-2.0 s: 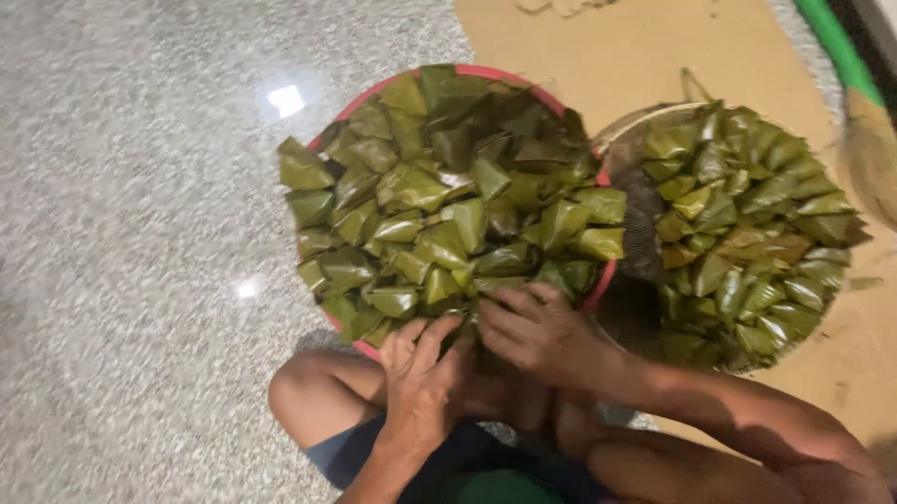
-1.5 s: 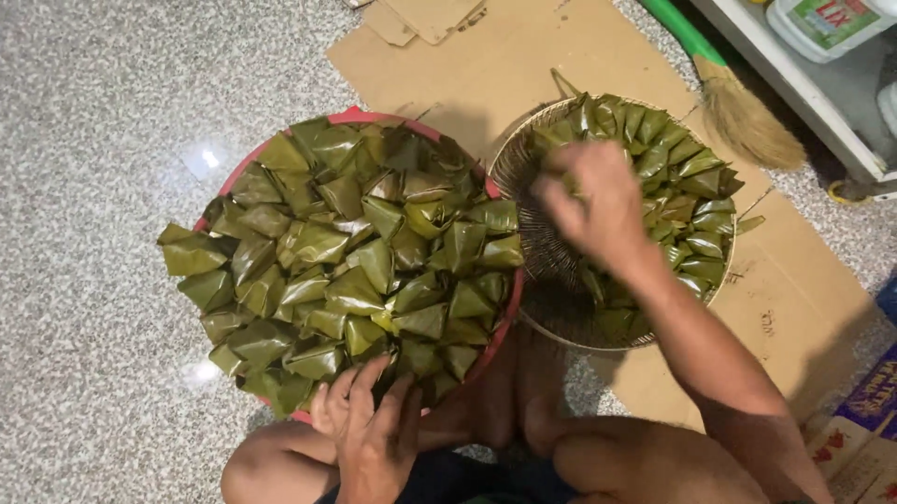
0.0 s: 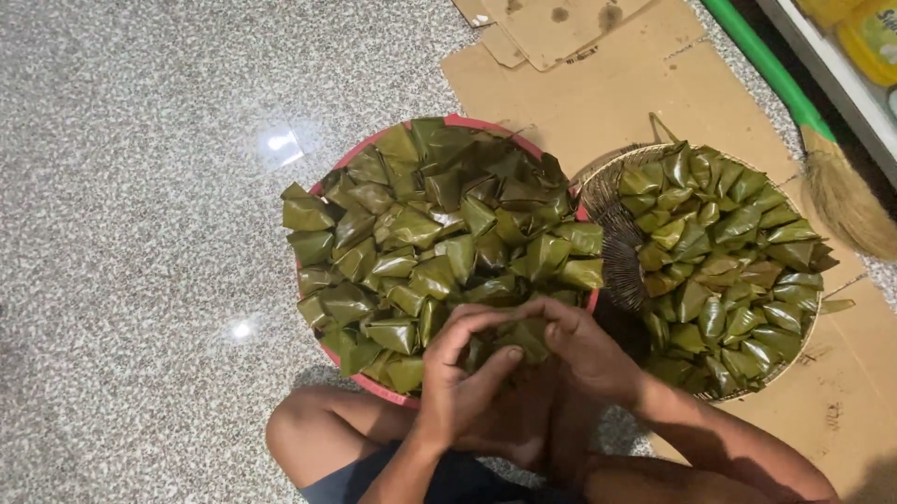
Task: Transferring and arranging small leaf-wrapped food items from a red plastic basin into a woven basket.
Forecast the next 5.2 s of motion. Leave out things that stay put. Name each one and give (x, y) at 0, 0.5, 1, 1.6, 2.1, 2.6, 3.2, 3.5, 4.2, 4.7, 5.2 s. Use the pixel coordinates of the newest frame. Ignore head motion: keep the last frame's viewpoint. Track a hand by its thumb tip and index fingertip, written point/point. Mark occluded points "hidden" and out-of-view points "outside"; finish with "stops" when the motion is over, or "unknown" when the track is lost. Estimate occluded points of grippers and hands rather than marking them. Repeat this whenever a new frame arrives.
green leaf-wrapped pyramid parcel: (523, 340) (509, 365) (514, 382) (550, 260) (507, 247) (503, 243) (537, 241) stops
green leaf-wrapped pyramid parcel: hidden hidden hidden hidden hidden hidden hidden (638, 175) (633, 184) (634, 193) (587, 291)
left hand: (518, 354)/(512, 319) (495, 362)/(499, 342) (514, 423)/(505, 373) (471, 395)/(452, 381) (386, 402)/(376, 395) (396, 403)/(386, 396) (402, 406)/(391, 399) (429, 396)/(418, 382) (489, 392)/(487, 380) (507, 398)/(505, 387) (553, 378)/(519, 304)
right hand: (546, 329)/(509, 324) (520, 399)/(507, 339) (517, 407)/(506, 359) (567, 277)/(567, 259) (529, 267)/(514, 259) (540, 256)/(504, 240) (651, 134)/(647, 119) (634, 194)/(648, 162) (633, 204)/(646, 179) (629, 202)/(643, 193) (609, 332)/(584, 275)

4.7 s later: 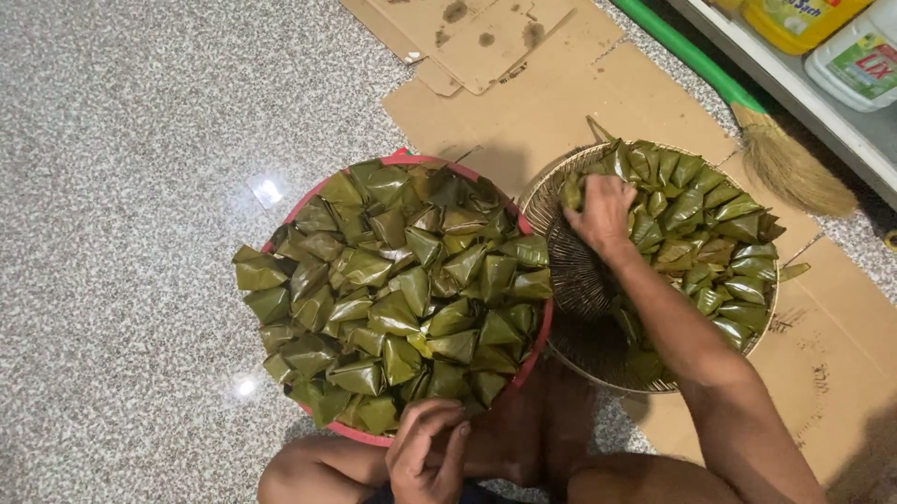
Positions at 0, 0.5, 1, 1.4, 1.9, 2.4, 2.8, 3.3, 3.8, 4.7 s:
green leaf-wrapped pyramid parcel: (575, 195) (517, 309) (471, 392) (475, 410) (464, 422) (395, 338) (362, 215) (364, 206) (346, 209) (324, 227)
left hand: (466, 428)/(461, 417) (496, 403)/(451, 336) (462, 391)/(448, 371) (465, 430)/(455, 407) (463, 448)/(453, 434) (394, 381)/(398, 364) (357, 228)/(372, 210) (373, 219)/(381, 195) (351, 207)/(360, 191) (369, 408)/(357, 387)
right hand: (572, 204)/(583, 194) (543, 347)/(510, 295) (488, 423)/(455, 367) (479, 437)/(459, 399) (472, 451)/(458, 430) (488, 412)/(472, 355) (530, 349)/(524, 309) (599, 218)/(602, 215) (593, 215)/(592, 198) (594, 208)/(598, 182)

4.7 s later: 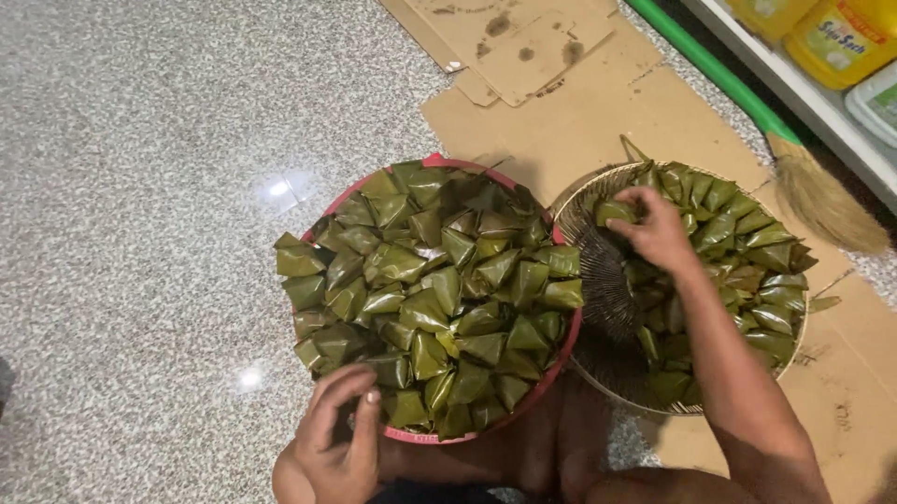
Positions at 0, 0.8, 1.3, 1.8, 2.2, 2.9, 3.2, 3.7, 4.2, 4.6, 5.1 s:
green leaf-wrapped pyramid parcel: (615, 214) (495, 396) (487, 406) (485, 401) (477, 406) (479, 395) (478, 401) (338, 215) (351, 216) (350, 213) (349, 207)
left hand: (381, 401)/(371, 378) (481, 399)/(474, 369) (481, 433)/(481, 404) (486, 426)/(479, 414) (484, 433)/(481, 416) (483, 418)/(474, 389) (482, 420)/(470, 391) (345, 210)/(336, 208) (370, 208)/(349, 212) (371, 206)/(357, 207) (354, 212)/(338, 197)
right hand: (611, 225)/(617, 200) (509, 423)/(479, 369) (496, 431)/(481, 393) (497, 424)/(483, 405) (498, 418)/(483, 397) (497, 412)/(493, 396) (503, 426)/(492, 385) (513, 384)/(512, 334) (514, 377)/(510, 333) (593, 257)/(603, 245) (613, 228)/(629, 212)

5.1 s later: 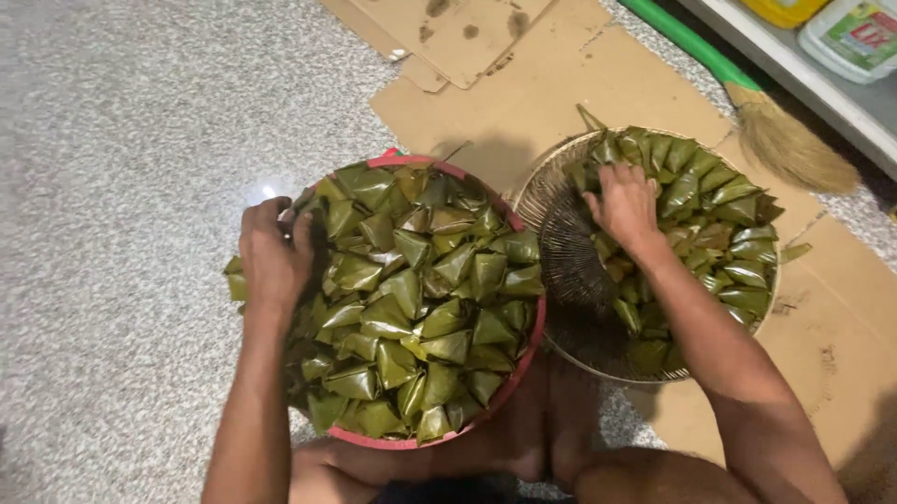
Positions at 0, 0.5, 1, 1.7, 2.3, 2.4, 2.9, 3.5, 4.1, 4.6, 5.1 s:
green leaf-wrapped pyramid parcel: (303, 211) (273, 264) stops
green leaf-wrapped pyramid parcel: (586, 176) (586, 178) (449, 364) (422, 389) (425, 397) (422, 397) (432, 423) (425, 418) (445, 421) (377, 399) (302, 309)
left hand: (307, 216)/(287, 203) (345, 357)/(338, 341) (492, 395)/(471, 322) (418, 374)/(438, 344) (446, 390)/(446, 369) (447, 394)/(450, 370) (455, 413)/(452, 398) (451, 420)/(454, 399) (452, 448)/(453, 408) (392, 415)/(391, 388) (329, 306)/(311, 291)
right hand: (589, 195)/(604, 177) (593, 194)/(582, 165) (493, 345)/(510, 308) (466, 411)/(459, 345) (467, 414)/(448, 356) (469, 410)/(450, 359) (464, 434)/(453, 376) (461, 414)/(455, 390) (474, 390)/(463, 383) (479, 391)/(461, 368) (500, 364)/(480, 343)

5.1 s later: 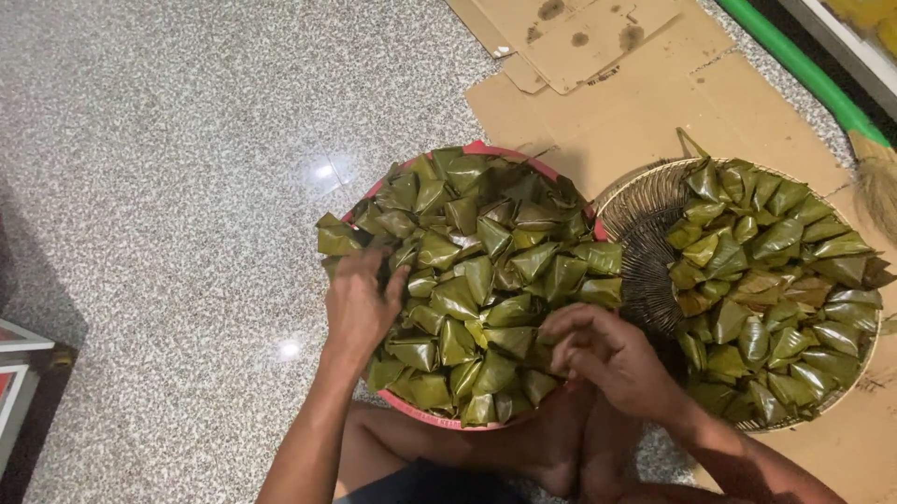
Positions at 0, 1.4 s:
green leaf-wrapped pyramid parcel: (704, 213) (674, 211)
left hand: (402, 267)/(389, 249) (406, 336)/(396, 311)
right hand: (566, 359)/(550, 334) (683, 224)/(694, 214)

